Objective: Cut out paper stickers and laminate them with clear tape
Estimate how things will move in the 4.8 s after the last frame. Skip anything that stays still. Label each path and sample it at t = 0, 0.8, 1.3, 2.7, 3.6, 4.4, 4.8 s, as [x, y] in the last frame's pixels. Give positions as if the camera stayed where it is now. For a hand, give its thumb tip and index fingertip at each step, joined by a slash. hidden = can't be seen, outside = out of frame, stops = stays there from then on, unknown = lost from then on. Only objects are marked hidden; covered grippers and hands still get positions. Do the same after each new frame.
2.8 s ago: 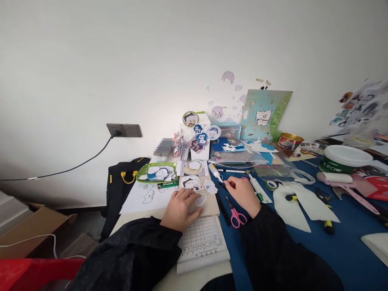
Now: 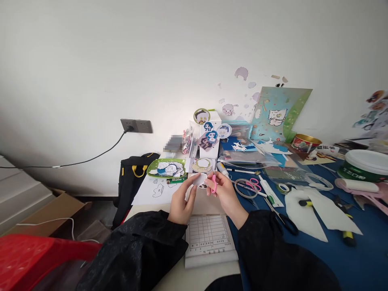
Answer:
small pink scissors: [214, 184] [210, 187] [224, 176] [208, 205] stops
white oval paper sticker: [199, 179] [187, 185] [180, 184] [193, 184] stops
left hand: [196, 187]/[199, 176] [189, 181]/[187, 185] [184, 183]/[182, 184] [194, 180]/[192, 185] stops
right hand: [205, 179]/[209, 180] [202, 184]/[205, 184] [215, 179]/[216, 173] [223, 184]/[215, 182] [223, 176]/[217, 174] [217, 186]/[214, 188] [243, 178]/[242, 183]

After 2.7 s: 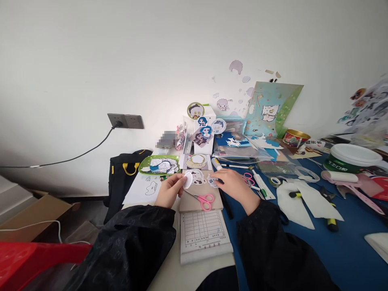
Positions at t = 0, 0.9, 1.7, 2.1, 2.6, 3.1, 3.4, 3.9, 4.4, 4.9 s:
thin white tape roll: [241, 183] [241, 183] [241, 183] [239, 182] [228, 172] [188, 179] [187, 185] [187, 190] [190, 186] [188, 186]
white oval paper sticker: [187, 180] [186, 179] [186, 180] [186, 179] [186, 186] [183, 192] hidden hidden hidden hidden
left hand: [188, 176]/[186, 182] [188, 176]/[186, 181] [187, 175]/[185, 182] [186, 175]/[185, 181] [190, 178]/[186, 188] [190, 181]/[187, 190] [192, 182]/[187, 189] [189, 180]/[183, 190] stops
right hand: [217, 179]/[210, 178] [217, 172]/[211, 170] [212, 182]/[209, 184] [237, 173]/[237, 178] [228, 173]/[233, 181] [207, 179]/[205, 177] [200, 194]/[197, 176] [201, 188]/[195, 191] [206, 187]/[200, 189] [222, 169]/[216, 171]

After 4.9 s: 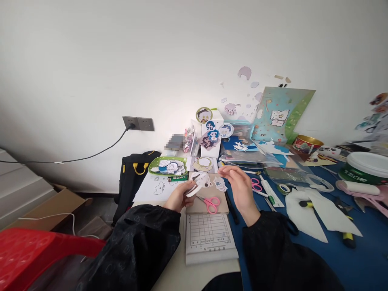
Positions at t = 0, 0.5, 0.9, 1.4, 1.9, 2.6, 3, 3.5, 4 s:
thin white tape roll: [196, 187] [202, 194] [207, 190] [230, 193] [230, 200] [226, 200] [217, 210] [211, 210] [211, 210]
white oval paper sticker: hidden hidden [191, 194] [198, 195] [189, 189] [195, 186] [198, 187] [200, 190] [200, 190]
left hand: [197, 184]/[190, 190] [201, 186]/[202, 197] [201, 185]/[205, 194] [204, 193]/[204, 189] [191, 186]/[194, 183] [198, 181]/[196, 184] [200, 183]/[197, 183] [203, 185]/[204, 187] [202, 186]/[203, 189]
right hand: [228, 172]/[222, 174] [209, 192]/[204, 189] [220, 181]/[219, 181] [237, 171]/[236, 173] [230, 177]/[228, 178] [224, 178]/[221, 176] [209, 186]/[207, 187] [205, 187]/[204, 182] [205, 187]/[204, 182]

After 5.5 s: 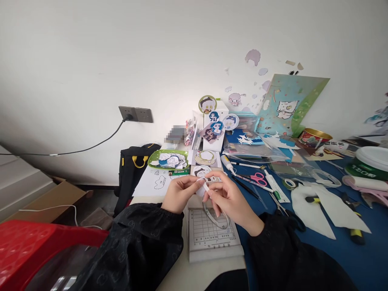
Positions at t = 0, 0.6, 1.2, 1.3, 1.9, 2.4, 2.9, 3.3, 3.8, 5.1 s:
thin white tape roll: [216, 210] [213, 204] [212, 209] [214, 212] [221, 206] [219, 206] [217, 211] [216, 202] [217, 175] [186, 169]
white oval paper sticker: [202, 187] [206, 191] [204, 186] [203, 186] [203, 188] [203, 186] [202, 187] [202, 189] [199, 201] [192, 180]
left hand: [205, 181]/[206, 184] [205, 200]/[210, 200] [205, 187]/[206, 190] [205, 186]/[206, 191] [204, 187]/[202, 194] [206, 186]/[205, 194] [208, 187]/[206, 196] [196, 176]/[202, 182] [197, 183]/[206, 206] [198, 177]/[200, 183]
right hand: [208, 189]/[205, 179] [216, 191]/[212, 184] [211, 191]/[209, 180] [211, 190]/[209, 179] [216, 183]/[211, 177] [213, 187]/[209, 179] [210, 191]/[206, 179] [217, 191]/[218, 174] [206, 205]/[210, 215] [218, 198]/[215, 200]

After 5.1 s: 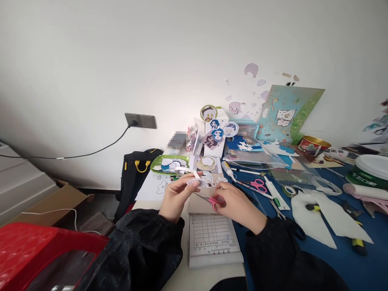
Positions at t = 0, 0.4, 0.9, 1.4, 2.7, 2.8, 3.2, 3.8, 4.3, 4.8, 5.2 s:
small pink scissors: [212, 201] [215, 197] [228, 190] [232, 201] [233, 205] [233, 205] [233, 208] [231, 208] [233, 207] [233, 204] [240, 184]
thin white tape roll: [189, 175] [188, 178] [200, 195] [205, 197] [206, 187] [206, 187] [207, 189] [207, 190] [209, 190] [206, 196] [205, 200]
white oval paper sticker: [194, 185] [195, 185] [196, 184] [206, 191] [209, 196] [209, 197] [208, 202] [206, 204] [208, 207] [212, 201] [212, 200]
left hand: [200, 182]/[201, 188] [200, 184]/[202, 182] [200, 184]/[193, 182] [205, 189]/[198, 192] [206, 194]/[200, 196] [206, 195]/[200, 196] [207, 200]/[201, 199] [206, 203]/[201, 201] [207, 205]/[202, 203] [212, 201]/[216, 200] [209, 194]/[210, 196]
right hand: [218, 204]/[216, 206] [221, 202]/[219, 200] [220, 197]/[218, 191] [226, 211]/[219, 213] [227, 214]/[219, 218] [226, 215]/[219, 218] [228, 219]/[219, 223] [225, 217]/[218, 222] [226, 221]/[218, 218] [223, 217]/[217, 216] [228, 191]/[222, 189]

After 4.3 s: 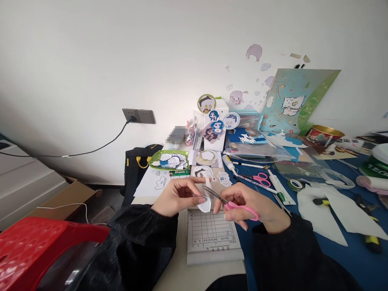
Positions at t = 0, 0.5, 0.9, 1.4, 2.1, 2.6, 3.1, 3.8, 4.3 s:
small pink scissors: [230, 205] [230, 203] [237, 180] [216, 197] [213, 202] [216, 216] stops
thin white tape roll: [206, 186] [203, 192] [202, 196] [196, 196] [183, 192] [189, 199] [214, 192] [225, 206] [230, 221]
white oval paper sticker: [204, 204] [209, 198] [209, 197] [172, 185] [164, 181] [171, 186] [176, 189] hidden hidden
left hand: [204, 202]/[198, 200] [209, 198]/[214, 196] [206, 191]/[207, 192] [183, 175]/[178, 180] [172, 169]/[166, 176] [173, 168]/[171, 182] [176, 193]/[183, 186] [185, 201]/[195, 192] [185, 191]/[191, 184]
right hand: [223, 220]/[215, 216] [221, 215]/[215, 213] [226, 187]/[220, 184] [218, 203]/[214, 196] [218, 190]/[214, 186] [202, 192]/[201, 187] [227, 181]/[226, 194] [232, 200]/[232, 214] [209, 228]/[201, 234]

